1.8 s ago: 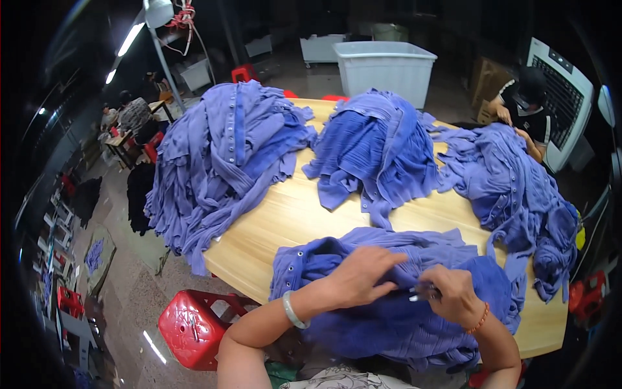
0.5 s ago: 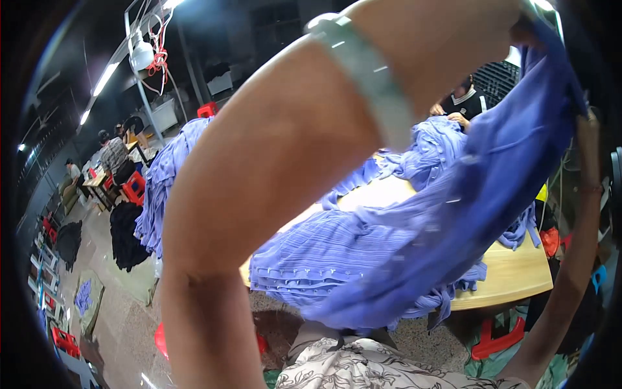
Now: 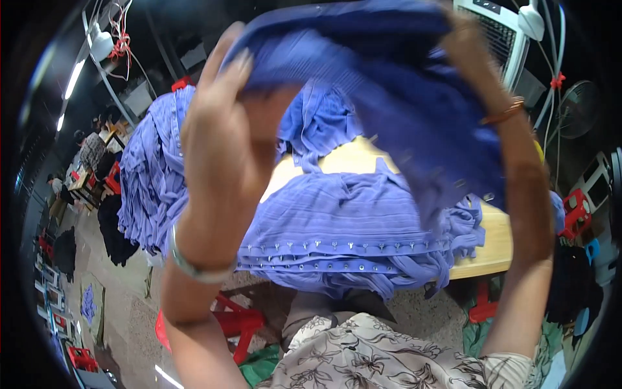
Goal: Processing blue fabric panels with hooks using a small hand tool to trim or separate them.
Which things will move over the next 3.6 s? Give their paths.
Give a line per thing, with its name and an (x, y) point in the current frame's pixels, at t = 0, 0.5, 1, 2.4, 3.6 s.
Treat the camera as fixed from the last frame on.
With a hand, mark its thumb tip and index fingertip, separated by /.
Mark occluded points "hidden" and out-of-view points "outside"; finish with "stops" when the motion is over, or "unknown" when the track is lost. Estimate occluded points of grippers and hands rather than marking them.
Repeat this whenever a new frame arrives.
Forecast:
blue ribbed garment with hooks: (398, 83) (339, 217) (352, 214) (344, 227) (347, 228)
small metal thread snips: (539, 120) (421, 192) (421, 192) hidden (407, 177)
left hand: (252, 73)/(257, 41) (262, 259)/(261, 247) (277, 257)/(263, 233) (241, 242)/(243, 245) (272, 206)/(268, 202)
right hand: (437, 34)/(423, 6) (381, 234)/(381, 216) (414, 260)/(401, 243) (466, 224)/(465, 224) (400, 178)/(401, 175)

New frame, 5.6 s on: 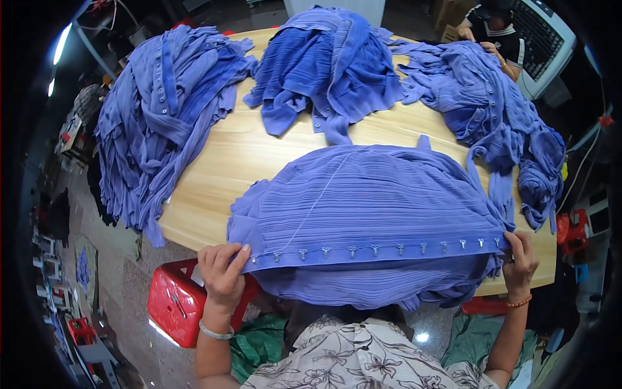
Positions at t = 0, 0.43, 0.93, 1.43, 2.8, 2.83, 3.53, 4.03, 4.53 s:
blue ribbed garment with hooks: (374, 219) (365, 221) (363, 218) (361, 219) (358, 220) (355, 221) (352, 220) (360, 221) (360, 221)
small metal thread snips: (509, 256) (507, 254) (511, 246) (499, 247) (463, 245) (462, 244) (461, 255) (467, 280) (446, 278)
left hand: (235, 264)/(246, 247) (229, 264)/(240, 248) (265, 263)/(261, 247) (272, 255)/(271, 248) (111, 287)/(113, 281) (113, 289)/(116, 284) outside/(180, 383) unknown
right hand: (511, 247)/(506, 231) (514, 250)/(508, 233) (514, 248)/(512, 231) (502, 242)/(497, 226) (462, 233)/(458, 223) (462, 232)/(458, 222) (461, 244)/(459, 235) (459, 263)/(458, 255) (438, 265)/(436, 256)

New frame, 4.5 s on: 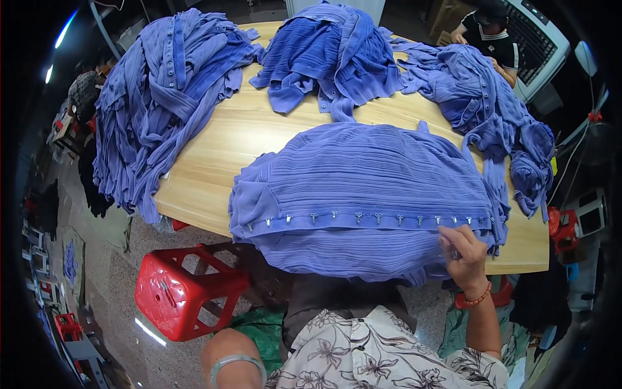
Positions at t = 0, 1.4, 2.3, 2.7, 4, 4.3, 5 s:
blue ribbed garment with hooks: (364, 196) (369, 191) (355, 190) (355, 190) (348, 192) stops
small metal thread snips: (453, 251) (333, 241) (341, 221) (356, 223) (348, 230) (345, 228) (325, 229)
right hand: (445, 238)/(443, 228) (343, 252)/(334, 222) (341, 232)/(335, 204) (355, 232)/(349, 201) (349, 239)/(338, 207) (347, 238)/(336, 206) (329, 239)/(315, 207)

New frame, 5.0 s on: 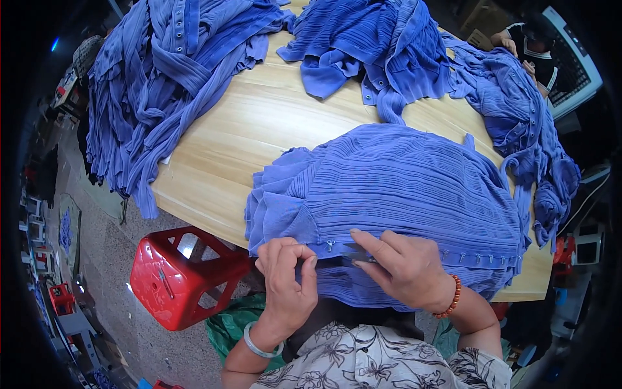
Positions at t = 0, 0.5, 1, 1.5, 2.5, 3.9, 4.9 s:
small metal thread snips: (362, 257) (363, 255) (364, 253) (365, 252) (358, 257) (339, 260) (365, 242)
left hand: (309, 262)/(309, 255) (320, 261)/(313, 249) (325, 257)/(321, 248) (326, 255)/(323, 248) (317, 262)/(314, 257) (318, 258)/(317, 255) (242, 274)/(242, 276)

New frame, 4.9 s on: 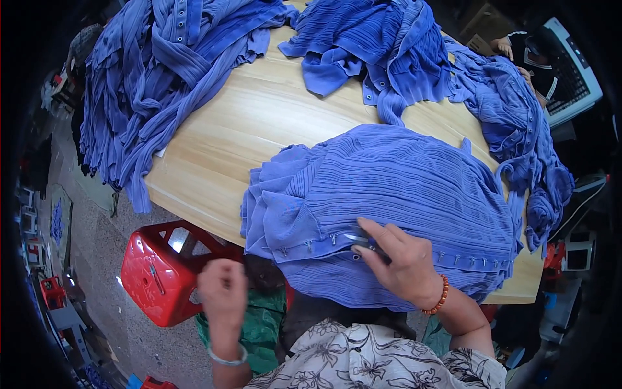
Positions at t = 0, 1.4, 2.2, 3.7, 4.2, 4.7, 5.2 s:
small metal thread snips: (363, 241) (350, 261) hidden (338, 254) (336, 253) (329, 258) (309, 254)
left hand: (237, 270)/(237, 273) (267, 253)/(268, 248) (290, 245)/(292, 235) (289, 248)/(289, 235) (289, 241)/(289, 231) (282, 254)/(284, 249) (285, 259)/(286, 254)
right hand: (358, 253)/(359, 221) (365, 257)/(350, 246) unknown

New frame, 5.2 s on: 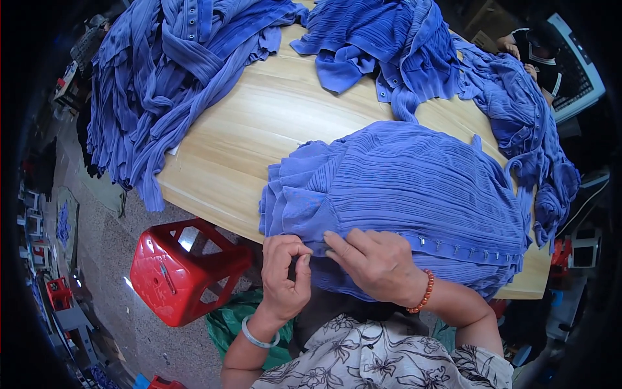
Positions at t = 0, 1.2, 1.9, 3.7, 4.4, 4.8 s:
blue ribbed garment with hooks: (400, 204) (393, 209) (396, 208) (436, 207) (449, 204) (443, 205)
small metal thread snips: (328, 250) (302, 249) (351, 230) (411, 282) (403, 258) (383, 252)
left hand: (303, 256)/(305, 251) (284, 260)/(287, 258) (258, 257)/(259, 254) (363, 241)/(367, 229) (361, 250)/(362, 248) (365, 260)/(368, 256)
right hand: (334, 257)/(328, 237) (314, 261)/(304, 237) (350, 240)/(352, 213) (404, 294)/(413, 268) (403, 269)/(409, 242) (390, 260)/(391, 238)

